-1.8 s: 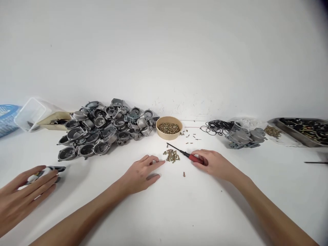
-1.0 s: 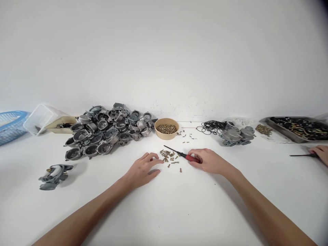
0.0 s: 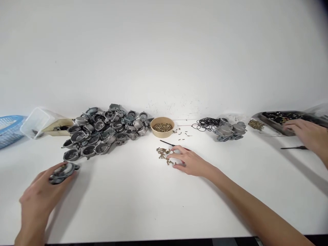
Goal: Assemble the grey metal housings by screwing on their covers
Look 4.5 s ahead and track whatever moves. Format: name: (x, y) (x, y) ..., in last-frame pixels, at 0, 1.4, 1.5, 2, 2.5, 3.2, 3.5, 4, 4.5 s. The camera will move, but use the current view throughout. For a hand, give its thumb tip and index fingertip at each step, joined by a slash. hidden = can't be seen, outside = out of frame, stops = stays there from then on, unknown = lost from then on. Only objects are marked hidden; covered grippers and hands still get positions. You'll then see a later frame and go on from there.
grey metal cover: (109, 138) (107, 140) (107, 140) (134, 136) (152, 157) (148, 152) (150, 155) (154, 157) (153, 156)
right hand: (174, 165)/(168, 160) (174, 159)/(169, 162) (174, 159)/(169, 161) (170, 161)/(164, 152) (152, 170)/(151, 148) (159, 151)/(142, 158) (164, 153)/(143, 161) (174, 160)/(170, 156) (175, 157)/(172, 158)

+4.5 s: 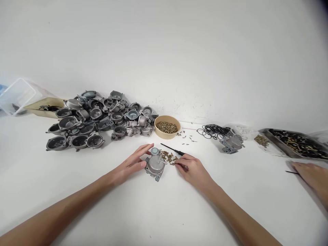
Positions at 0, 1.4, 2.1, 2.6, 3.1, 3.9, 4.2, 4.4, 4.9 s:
small brass screw: hidden hidden (160, 192) (148, 158) (144, 165) (148, 172) (148, 170) (148, 170) hidden
small brass screw: (173, 163) hidden (163, 192) (172, 166) (172, 159) (163, 158) (164, 162) (165, 165) (165, 170)
left hand: (146, 161)/(155, 145) (169, 216)/(162, 203) (166, 200)/(165, 193) (147, 161)/(146, 158) (144, 164)/(143, 163) (147, 172)/(147, 171) stops
right hand: (178, 164)/(174, 165) (168, 206)/(162, 214) (166, 192)/(160, 192) (177, 167)/(175, 169) (175, 160)/(176, 158) (164, 159)/(165, 157) (167, 161)/(166, 164) (169, 164)/(167, 167) (170, 170)/(164, 171)

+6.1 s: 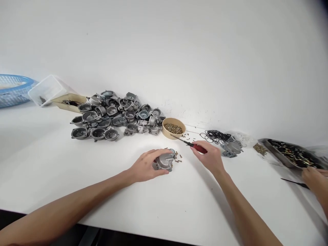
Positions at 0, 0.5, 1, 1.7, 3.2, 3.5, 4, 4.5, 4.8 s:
red and black screwdriver: (190, 144) (208, 135) (186, 139) (184, 140) (194, 141) (190, 140) (187, 141) (183, 138) (192, 134)
left hand: (169, 172)/(172, 153) (168, 172)/(173, 151) (169, 171)/(174, 152) (169, 172)/(174, 152) (166, 170)/(170, 153) (166, 170)/(169, 152) (166, 171)/(169, 154) (167, 169)/(166, 151) (157, 162)/(159, 148)
right hand: (193, 147)/(192, 144) (213, 123)/(214, 114) (186, 133)/(183, 131) (185, 135)/(181, 132) (189, 150)/(182, 142) (186, 148)/(179, 138) (181, 149)/(176, 139) (179, 141)/(176, 134) (188, 137)/(193, 124)

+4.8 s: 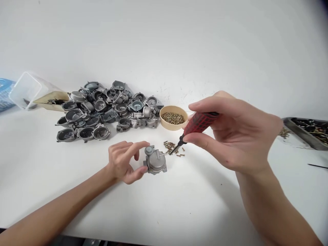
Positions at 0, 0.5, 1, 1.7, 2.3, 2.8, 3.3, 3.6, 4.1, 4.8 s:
red and black screwdriver: (189, 131) (179, 141) (175, 146) (174, 144) (176, 146) (179, 143) (168, 145) (168, 141) (188, 125) (197, 147)
left hand: (148, 167)/(152, 147) (153, 171)/(156, 154) (154, 171)/(157, 154) (156, 173)/(157, 154) (156, 172)/(156, 154) (156, 172)/(155, 155) (155, 167)/(156, 152) (158, 165)/(157, 151) (160, 168)/(159, 155) (156, 175)/(160, 140)
right hand: (184, 134)/(189, 113) (173, 148)/(166, 129) (175, 150)/(162, 138) (180, 146)/(166, 126) (174, 149)/(161, 126) (171, 148)/(161, 126) (165, 152)/(153, 125) (163, 147)/(155, 126) (181, 129)/(187, 98) (192, 148)/(187, 141)

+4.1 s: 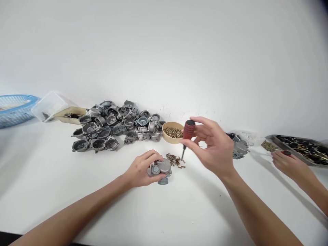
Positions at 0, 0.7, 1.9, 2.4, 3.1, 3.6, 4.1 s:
red and black screwdriver: (187, 138) (194, 158) (204, 163) (204, 163) (204, 163) (210, 161) (198, 175)
grey metal housing with white float: (161, 171) (160, 169) (270, 152) (255, 152) stops
grey metal cover: (163, 166) (164, 167) (274, 148) (258, 148) stops
left hand: (164, 175)/(163, 163) (160, 183)/(164, 151) (163, 180)/(170, 179) (163, 181)/(170, 182) (166, 184)/(171, 183) (164, 182)/(170, 178) (160, 170)/(165, 164)
right hand: (182, 140)/(185, 120) (191, 159)/(187, 152) (261, 150)/(273, 144) (250, 151)/(256, 145) (240, 145)/(236, 141) (204, 155)/(197, 146) (196, 157)/(197, 157)

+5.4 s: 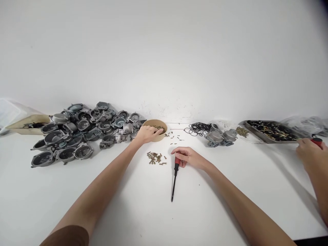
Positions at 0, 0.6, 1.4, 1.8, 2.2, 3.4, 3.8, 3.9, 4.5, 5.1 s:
red and black screwdriver: (176, 172) (175, 171) (175, 172) (175, 172) (174, 164) (181, 151) (187, 143) (186, 142) (177, 146) (171, 150)
grey metal housing with white float: hidden hidden hidden (21, 184) (21, 184) (21, 184) (21, 184) (21, 184) (23, 185) (147, 176)
handful of brass screws: hidden hidden hidden hidden (156, 145) (155, 148) (153, 151) stops
left hand: (162, 131)/(156, 137) (152, 116)/(149, 124) (164, 137)/(155, 146) (164, 133)/(154, 144) (163, 133)/(156, 144) (159, 131)/(162, 144) (152, 133)/(154, 142) (128, 143)/(130, 146) (43, 181)/(20, 177) (148, 186)/(154, 173)
right hand: (175, 154)/(171, 155) (173, 153)/(171, 154) (173, 153)/(171, 155) (173, 153)/(171, 154) (175, 148)/(173, 149) (186, 139)/(187, 140) (195, 138)/(196, 139) (193, 139)/(196, 139) (181, 150)/(179, 146) (170, 157)/(170, 160)

